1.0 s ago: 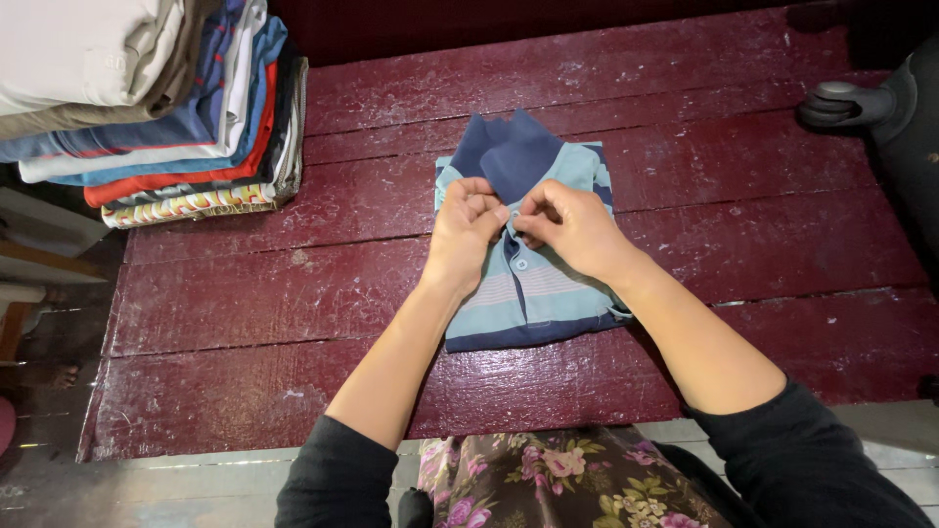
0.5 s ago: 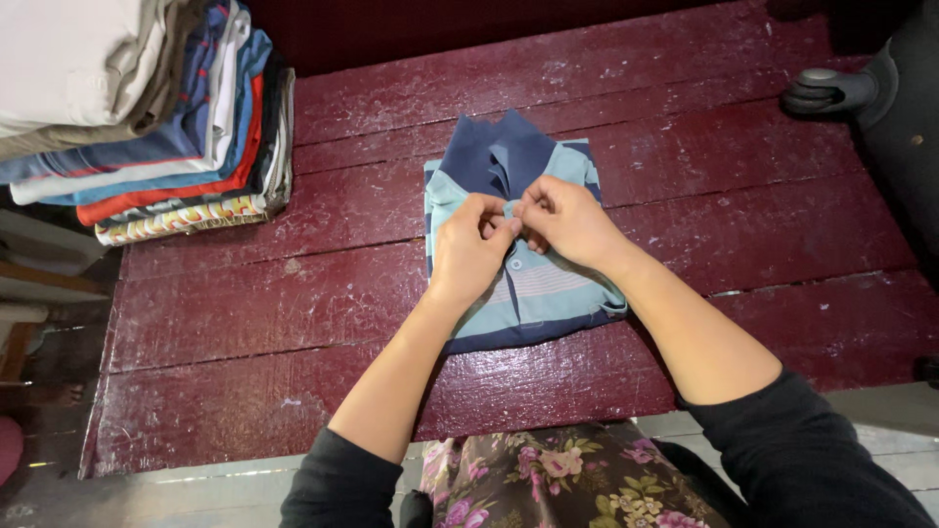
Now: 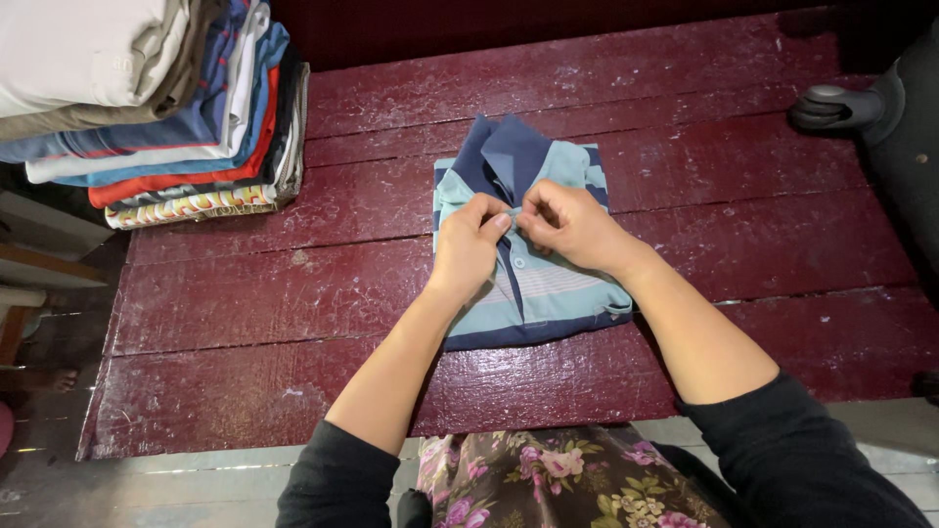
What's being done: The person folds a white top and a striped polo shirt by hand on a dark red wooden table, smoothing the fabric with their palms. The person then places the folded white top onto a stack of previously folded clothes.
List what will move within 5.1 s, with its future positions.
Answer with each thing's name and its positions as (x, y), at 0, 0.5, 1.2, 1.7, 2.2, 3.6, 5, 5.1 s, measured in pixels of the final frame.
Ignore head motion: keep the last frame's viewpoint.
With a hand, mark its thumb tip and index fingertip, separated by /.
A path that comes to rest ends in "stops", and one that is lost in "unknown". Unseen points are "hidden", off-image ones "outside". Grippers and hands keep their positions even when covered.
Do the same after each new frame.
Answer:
left hand: (506, 217)/(504, 217) (504, 213)/(501, 216) (509, 218)/(506, 218) (508, 221)/(504, 218) (510, 221)/(504, 212) (489, 227)/(461, 177) (507, 131)/(491, 140) (495, 132)/(479, 150)
right hand: (519, 222)/(529, 221) (518, 224)/(528, 216) (516, 222)/(531, 220) (519, 227)/(529, 225) (523, 216)/(529, 220) (553, 193)/(578, 140) (519, 131)/(523, 141) (520, 119)/(527, 146)

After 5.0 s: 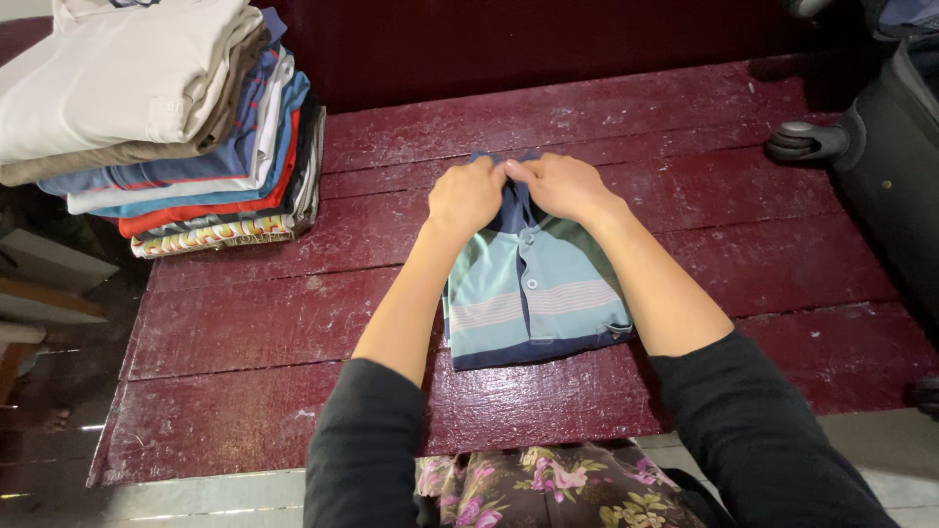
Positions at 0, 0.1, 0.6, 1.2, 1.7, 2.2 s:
left hand: (502, 167)/(487, 175) (491, 168)/(476, 184) (460, 198)/(456, 176) (454, 199)/(448, 179) (447, 193)/(446, 190) (429, 194)/(443, 191)
right hand: (513, 167)/(517, 176) (514, 156)/(521, 181) (534, 177)/(546, 143) (561, 191)/(582, 156) (585, 164)/(570, 167) (598, 155)/(579, 167)

